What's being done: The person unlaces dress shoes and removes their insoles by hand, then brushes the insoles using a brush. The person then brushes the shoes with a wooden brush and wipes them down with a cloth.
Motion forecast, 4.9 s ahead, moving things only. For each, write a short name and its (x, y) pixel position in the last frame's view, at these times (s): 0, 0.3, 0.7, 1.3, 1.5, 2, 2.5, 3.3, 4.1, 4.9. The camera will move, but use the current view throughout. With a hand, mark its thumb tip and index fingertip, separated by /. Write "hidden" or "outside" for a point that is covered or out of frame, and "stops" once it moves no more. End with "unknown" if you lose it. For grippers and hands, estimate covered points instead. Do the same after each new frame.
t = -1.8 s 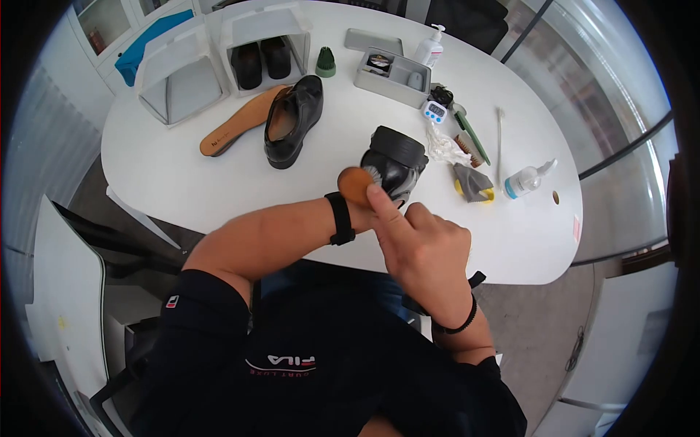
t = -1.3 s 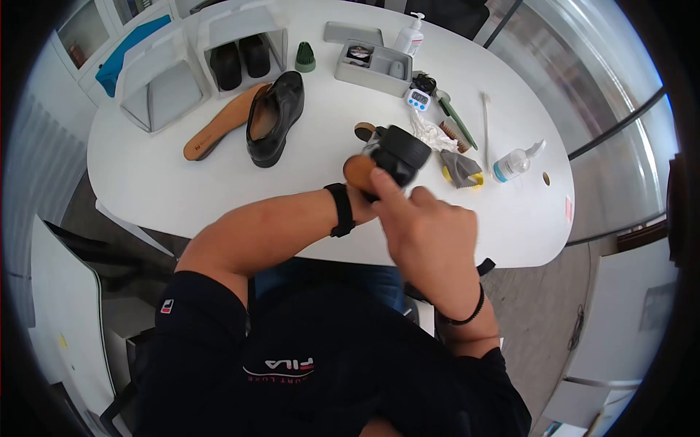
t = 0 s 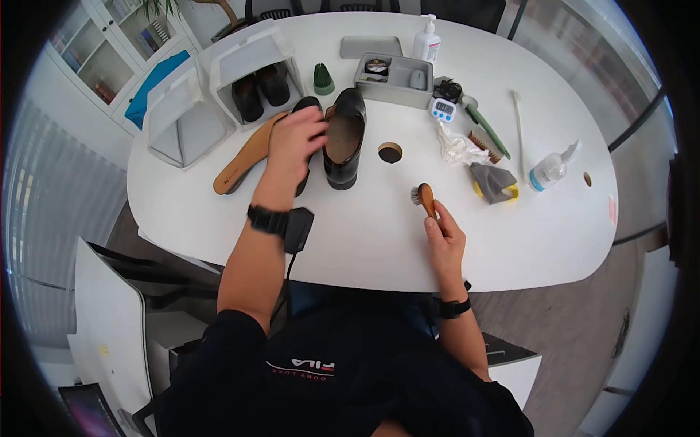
black leather dress shoe: (307, 109) (300, 145) (301, 134) (407, 189) (411, 201) (396, 165) (402, 182) (407, 189) (392, 211) (388, 204)
small wooden brush with round head: (425, 200) (421, 200) (422, 201) (432, 207) (448, 179) (412, 179) (405, 205) (407, 201) (432, 180) (385, 208)
left hand: (320, 120)/(322, 111) (282, 124)/(288, 137) (283, 113)/(294, 110) (379, 180)/(402, 170) (376, 185)/(402, 182) (394, 170)/(401, 174) (387, 158)/(408, 168) (382, 164)/(412, 181) (410, 232)/(416, 214) (412, 229)/(415, 218)
right hand: (428, 219)/(434, 202) (421, 219)/(429, 202) (425, 221)/(432, 203) (435, 233)/(446, 208) (449, 205)/(460, 182) (416, 207)/(423, 182) (419, 221)/(427, 200) (410, 214)/(417, 197) (436, 200)/(444, 183) (396, 232)/(400, 209)

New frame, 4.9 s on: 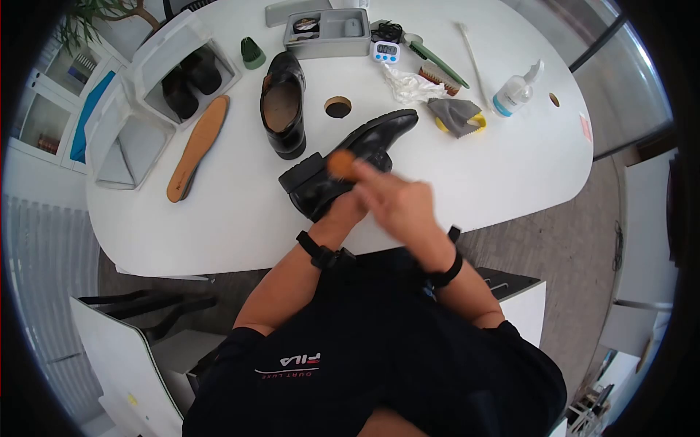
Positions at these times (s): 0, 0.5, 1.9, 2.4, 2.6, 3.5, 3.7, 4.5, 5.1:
black leather dress shoe: (348, 162) (347, 157) (334, 146) (334, 151) (333, 153) (338, 148) (315, 126) (340, 127) (353, 133)
small wooden brush with round head: (343, 166) (333, 163) (341, 153) (409, 102) (406, 104) (403, 95) (348, 190) (345, 176) (387, 134)
left hand: (380, 182)/(380, 169) (373, 177)/(369, 163) (288, 157)/(304, 139) (274, 162)/(298, 144) (262, 165)/(297, 148) (267, 146)/(305, 130) (250, 136)/(287, 116) (275, 127)/(303, 112) (330, 115)/(339, 108)
right hand: (362, 190)/(360, 164) (352, 185)/(349, 159) (367, 180)/(360, 157) (406, 145)/(418, 117) (415, 143)/(425, 115) (404, 134)/(418, 105) (368, 206)/(373, 180) (360, 208)/(366, 178) (392, 156)/(399, 136)

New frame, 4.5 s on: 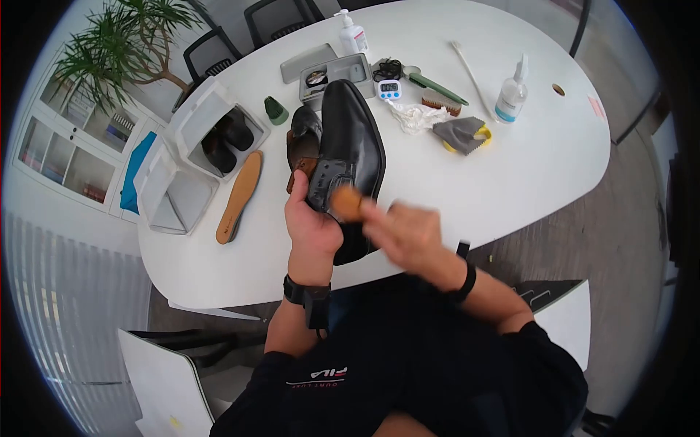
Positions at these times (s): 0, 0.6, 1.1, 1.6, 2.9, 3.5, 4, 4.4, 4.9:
black leather dress shoe: (348, 166) (363, 169) (371, 172) (362, 173) (226, 171) (213, 220) (261, 205) (330, 206) (320, 209)
small wooden brush with round head: (349, 204) (389, 165) (393, 166) (381, 171) (321, 209) (295, 228) (328, 205) (320, 83) (347, 140)
left hand: (296, 174)/(316, 159) (340, 157)/(348, 150) (374, 155)/(381, 162) (336, 152)/(352, 147) (184, 185)/(188, 157) (240, 217)/(252, 187) (267, 207)/(286, 175) (308, 221)/(335, 186) (313, 239)/(345, 205)
right hand: (367, 229)/(364, 203) (397, 184)/(401, 165) (399, 181)/(403, 167) (395, 196)/(392, 171) (338, 237)/(329, 209) (323, 244)/(300, 224) (348, 225)/(332, 200) (362, 105)/(327, 92) (373, 150)/(340, 143)

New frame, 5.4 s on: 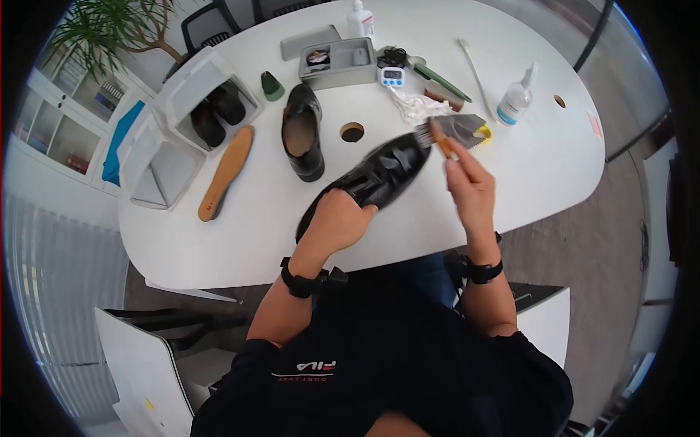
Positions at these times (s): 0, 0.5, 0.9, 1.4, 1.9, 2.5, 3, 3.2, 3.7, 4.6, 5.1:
black leather dress shoe: (370, 181) (362, 180) (356, 174) (362, 182) (361, 198) (364, 218) (365, 217) (366, 216) (362, 222) (349, 243) (345, 258)
small wooden brush with round head: (437, 137) (396, 161) (375, 191) (397, 167) (408, 178) (387, 196) (332, 263) (337, 260) (321, 307) (379, 242) (355, 274)
left hand: (373, 207)/(363, 203) (376, 195)/(369, 195) (342, 157)/(352, 155) (371, 188)/(376, 175) (379, 210)/(386, 205) (396, 220)/(397, 207) (379, 242)/(382, 227) (384, 232)/(386, 218) (388, 243)/(390, 228) (388, 248)/(385, 234) (388, 263)/(386, 248)
right hand: (447, 163)/(446, 145) (403, 183)/(406, 162) (390, 207)/(386, 189) (408, 187)/(409, 167) (417, 202)/(419, 182) (399, 219)/(400, 197) (354, 278)/(348, 261) (359, 275)/(352, 258) (353, 310)/(335, 302) (392, 261)/(392, 239) (375, 291)/(370, 273)

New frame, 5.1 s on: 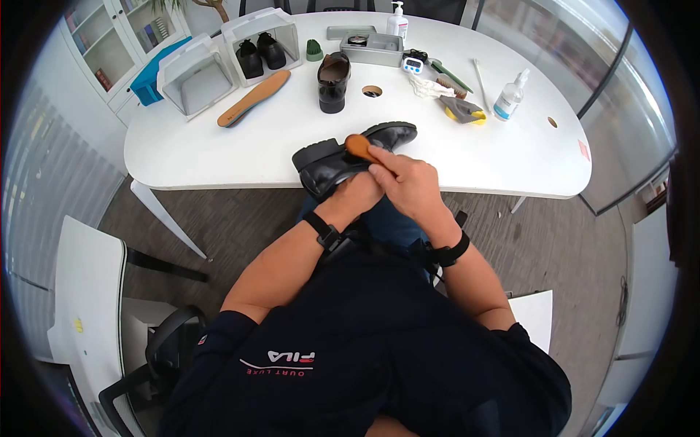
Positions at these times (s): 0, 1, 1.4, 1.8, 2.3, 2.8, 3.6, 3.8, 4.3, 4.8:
black leather dress shoe: (348, 160) (316, 154) (365, 100) (355, 93) (337, 87) (342, 52) (358, 78) (334, 70) (303, 48) (301, 49)
small wooden brush with round head: (360, 147) (395, 81) (396, 60) (350, 154) (381, 102) (325, 124) (371, 125) (351, 135) (380, 122) (379, 138)
left hand: (386, 171)/(386, 158) (359, 168)/(370, 143) (364, 127)/(374, 101) (291, 93)/(362, 79) (308, 104)/(339, 76) (275, 63)/(316, 43) (293, 78)/(330, 65) (276, 67)/(305, 46) (254, 42)/(269, 15) (239, 52)/(262, 17)
right hand: (375, 170)/(373, 150) (410, 123)/(415, 89) (404, 105)/(411, 70) (377, 184)/(370, 153) (394, 137)/(396, 108) (351, 165)/(345, 127) (386, 164)/(388, 129) (378, 171)/(373, 138) (379, 151)/(392, 122) (388, 110)/(373, 114)

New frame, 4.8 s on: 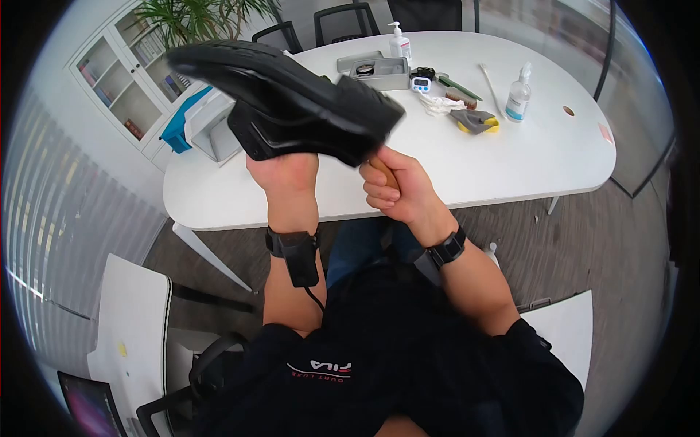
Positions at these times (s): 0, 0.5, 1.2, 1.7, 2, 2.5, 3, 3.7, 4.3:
black leather dress shoe: (293, 104) (293, 111) (321, 120) (364, 166) (364, 170) (367, 168) (373, 165) (370, 178) (376, 181)
small wooden brush with round head: (381, 169) (353, 202) (414, 145) (387, 163) (395, 162) (388, 192) (404, 157) (388, 154) (361, 182)
left hand: (242, 115)/(253, 82) (246, 119)/(262, 86) (280, 124)/(299, 108) (369, 144)/(374, 148) (378, 162)/(386, 161) (372, 173)/(380, 173) (366, 154)/(380, 153) (374, 183)/(383, 179) (406, 199)/(412, 188)
right hand: (384, 141)/(370, 148) (356, 190)/(332, 193) (434, 157)/(413, 152) (392, 182)/(394, 162) (401, 176)/(402, 160) (401, 207)/(395, 191) (411, 175)/(410, 159) (398, 165)/(397, 152) (378, 192)/(374, 176)

